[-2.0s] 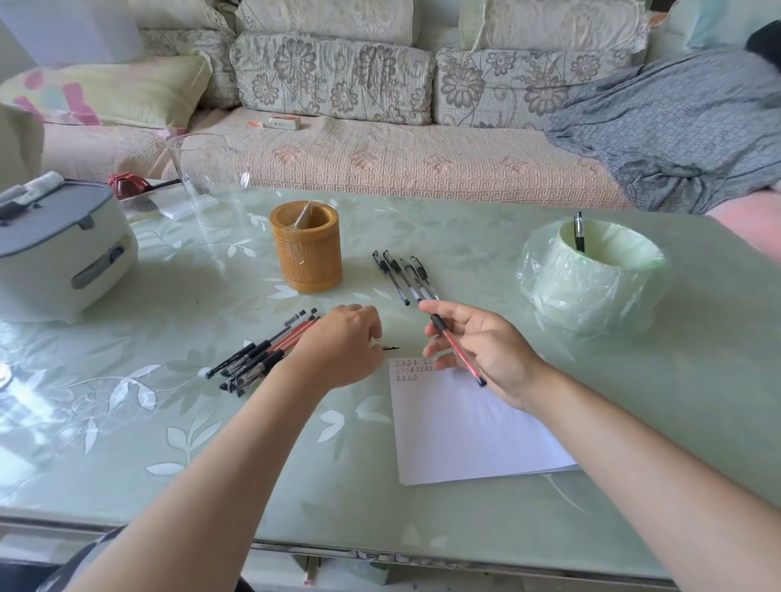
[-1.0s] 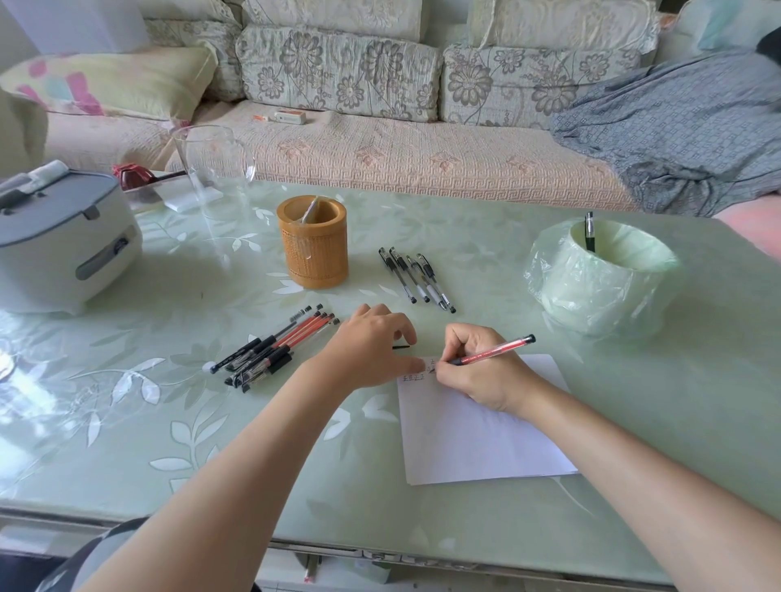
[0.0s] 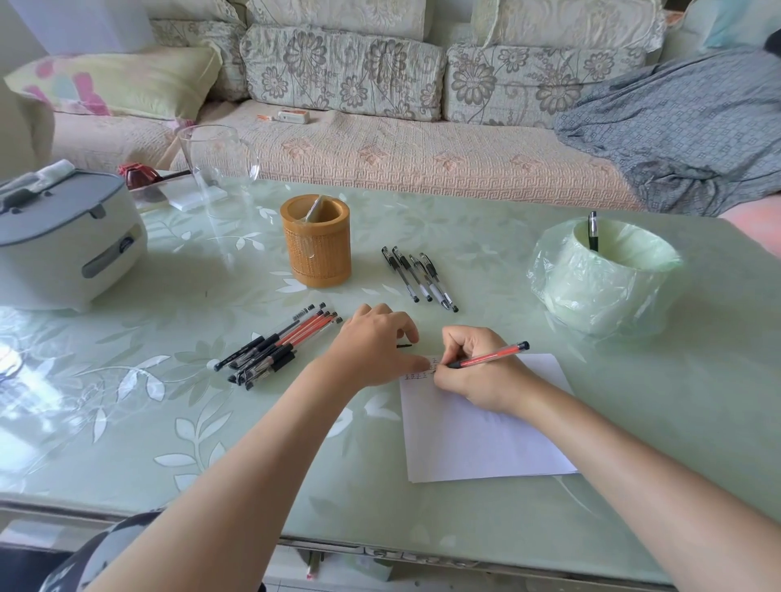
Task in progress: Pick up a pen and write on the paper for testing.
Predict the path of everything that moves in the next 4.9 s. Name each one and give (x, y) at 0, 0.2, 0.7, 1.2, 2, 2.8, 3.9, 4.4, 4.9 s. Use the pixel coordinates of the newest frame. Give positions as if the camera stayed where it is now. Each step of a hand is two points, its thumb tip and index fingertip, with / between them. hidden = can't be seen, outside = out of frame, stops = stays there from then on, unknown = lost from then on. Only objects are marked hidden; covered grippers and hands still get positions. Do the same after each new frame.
red gel pen with black grip: (487, 358) (490, 356) (488, 356) (489, 358) (496, 334) (465, 328) (454, 354) (387, 313) (380, 270)
clear pen cap with black clip: (404, 345) (404, 345) (405, 344) (405, 345) (403, 342) (399, 326) (446, 355) hidden hidden
left hand: (430, 362)/(416, 336) (431, 362)/(417, 337) (431, 362)/(417, 337) (430, 361)/(416, 335) (406, 337)/(408, 331) (395, 328)/(399, 321) (446, 354)/(431, 362) (355, 288)/(352, 283) (336, 349)/(331, 329)
right hand: (437, 374)/(454, 369) (440, 372)/(455, 369) (439, 373)/(455, 370) (440, 376)/(455, 371) (449, 342)/(443, 334) (451, 334)/(440, 320) (418, 361)/(470, 364) (421, 340)/(411, 331) (396, 294)/(396, 302)

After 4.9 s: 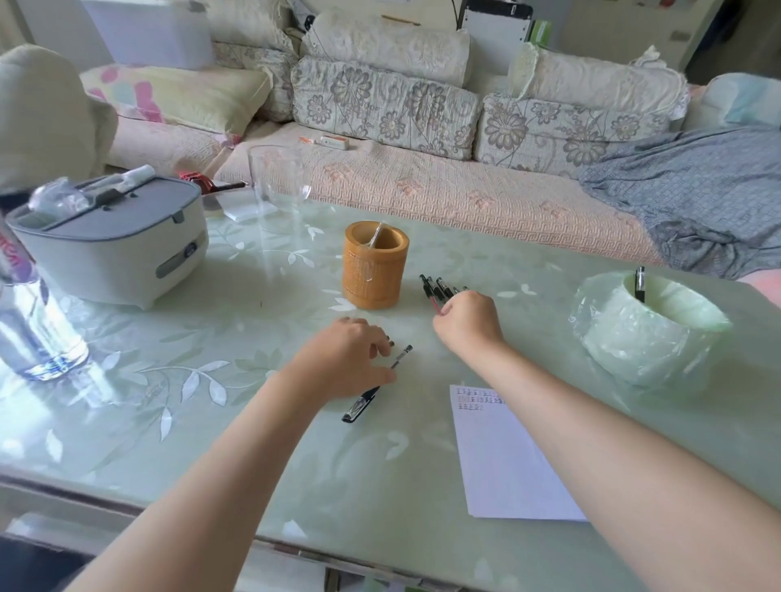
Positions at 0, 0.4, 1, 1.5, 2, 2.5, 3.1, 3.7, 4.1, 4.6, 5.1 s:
clear black gel pen: (376, 386) (377, 384) (401, 369) (469, 368) (496, 379) (499, 374) (519, 393) (537, 372) (548, 392) stops
clear pen cap with black clip: hidden hidden hidden hidden hidden (470, 365) (458, 379) stops
left hand: (393, 372)/(387, 352) (391, 380)/(382, 360) (385, 365)/(389, 364) (456, 362)/(448, 367) (485, 375)/(487, 373) (481, 376)/(486, 375) (449, 376)/(455, 370) (479, 392)/(465, 366) stops
right hand: (447, 324)/(448, 332) (430, 319)/(435, 321) (401, 374)/(395, 367) (468, 371)/(457, 363) (495, 375)/(491, 379) (492, 370)/(492, 375) (523, 376)/(494, 354) (506, 384)/(494, 387) (497, 400)/(510, 398) (494, 403)/(513, 401) (497, 406)/(518, 406)

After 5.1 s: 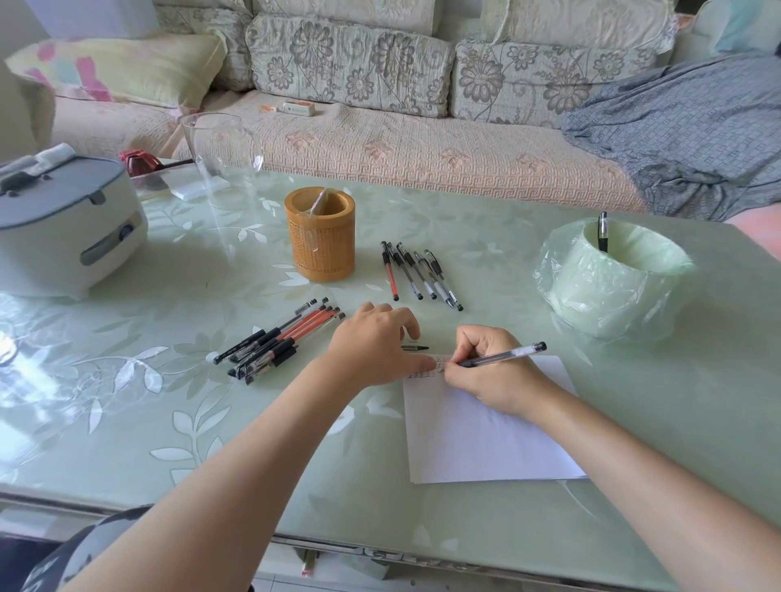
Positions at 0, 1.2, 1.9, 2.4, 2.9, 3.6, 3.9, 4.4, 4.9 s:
clear black gel pen: (500, 356) (500, 360) (510, 343) (486, 328) (460, 331) (467, 360) (460, 363) (424, 315) (460, 271)
clear pen cap with black clip: (414, 348) (414, 348) (414, 347) (412, 333) (413, 329) hidden hidden hidden hidden
left hand: (436, 358)/(415, 333) (434, 358)/(416, 333) (430, 356)/(417, 334) (407, 328)/(412, 326) (411, 327)/(418, 325) (462, 369)/(456, 369) (455, 369)/(449, 371) (395, 295)/(397, 298) (350, 311)/(348, 291)
right hand: (448, 370)/(467, 369) (448, 376)/(466, 374) (456, 349)/(462, 347) (478, 313)/(452, 296) (457, 330)/(448, 327) (437, 371)/(486, 372) (422, 374)/(479, 373) (454, 335)/(439, 321) (472, 294)/(471, 282)

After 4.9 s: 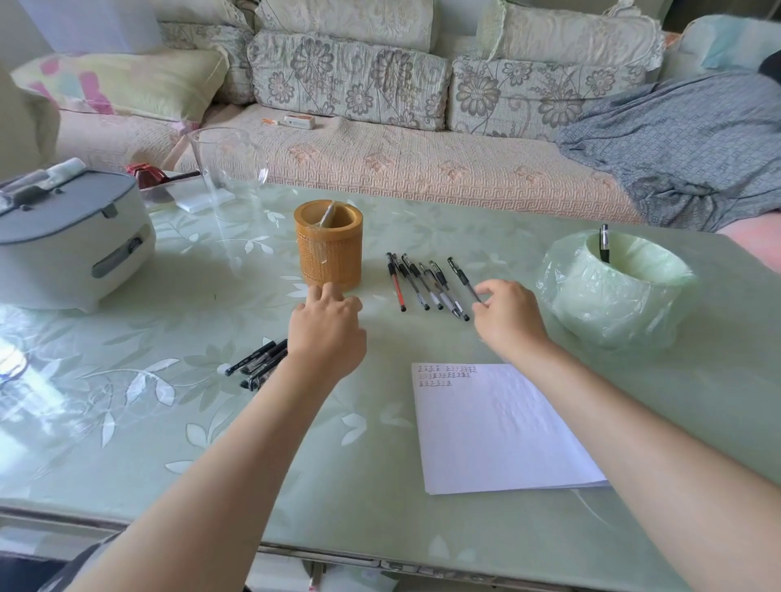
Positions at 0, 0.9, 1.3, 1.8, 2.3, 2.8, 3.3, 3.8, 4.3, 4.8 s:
clear black gel pen: hidden hidden hidden (386, 350) (459, 363) (469, 355) (470, 325) (516, 356) (518, 364) (519, 369)
left hand: (360, 322)/(357, 302) (311, 363)/(303, 335) (307, 370)/(300, 337) (363, 350)/(372, 347) (444, 357)/(444, 361) (446, 354)/(453, 356) (417, 348)/(426, 344) (447, 371)/(437, 341) (454, 369)/(440, 342) (455, 370)/(440, 342)
right hand: (479, 304)/(477, 292) (348, 333)/(327, 331) (338, 350)/(333, 349) (407, 344)/(400, 341) (455, 360)/(453, 362) (458, 351)/(462, 353) (487, 339)/(465, 338) (475, 360)/(470, 356) (468, 378)/(480, 374) (466, 381)/(483, 380)

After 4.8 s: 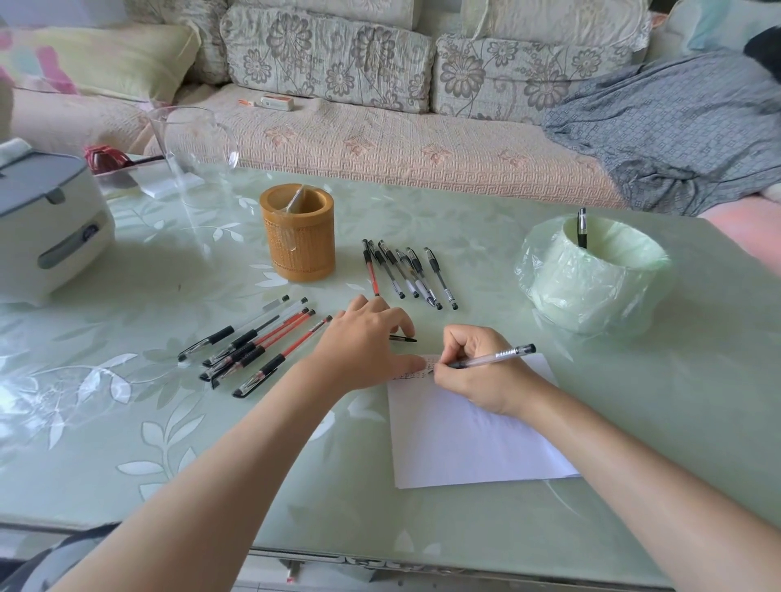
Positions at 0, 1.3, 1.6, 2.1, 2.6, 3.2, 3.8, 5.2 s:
clear black gel pen: (491, 358) (491, 358) (491, 358) (499, 334) (458, 328) (454, 330) (455, 332) (635, 182)
clear pen cap with black clip: (402, 338) (402, 338) (402, 338) (394, 340) (409, 321) (413, 327) hidden hidden
left hand: (427, 360)/(412, 331) (427, 358)/(412, 330) (426, 359)/(413, 330) (394, 345)/(397, 333) (400, 310)/(410, 317) (426, 330)/(430, 330) (420, 332)/(432, 340) (566, 285)/(551, 258)
right hand: (438, 371)/(454, 370) (440, 373)/(456, 371) (440, 375)/(456, 373) (462, 333)/(444, 314) (459, 335)/(457, 315) (471, 341)/(444, 327) (466, 335)/(445, 322) (644, 195)/(641, 195)

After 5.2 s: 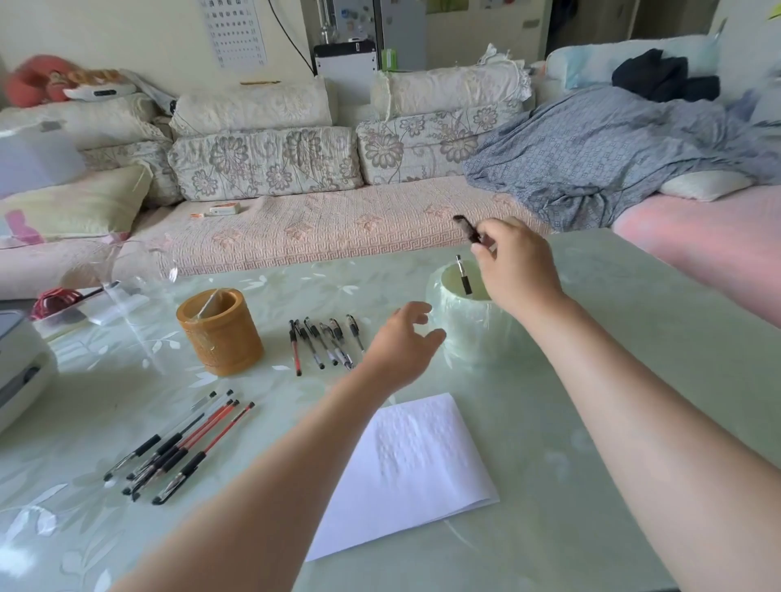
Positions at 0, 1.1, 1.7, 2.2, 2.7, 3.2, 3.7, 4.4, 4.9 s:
clear black gel pen: (472, 232) (447, 279) stops
red gel pen with black grip: (203, 454) hidden (210, 463) (249, 417) (326, 410) (339, 408) (354, 386) (384, 390) (393, 405)
clear pen cap with black clip: hidden hidden hidden hidden (291, 415) (310, 409) (307, 419) (310, 414) (313, 415)
left hand: (442, 328)/(431, 306) (279, 400)/(281, 393) (181, 484)/(189, 453) (225, 434)/(224, 447) (298, 424)/(303, 418) (323, 419)/(323, 414) (303, 414)/(306, 409) (334, 423)/(323, 401) (339, 423)/(325, 400)
right hand: (479, 242)/(478, 242) (293, 363)/(286, 374) (221, 442)/(206, 440) (253, 412)/(236, 411) (317, 413)/(319, 421) (329, 404)/(340, 414) (367, 396)/(327, 385) (355, 414)/(346, 415) (347, 430)/(358, 427)

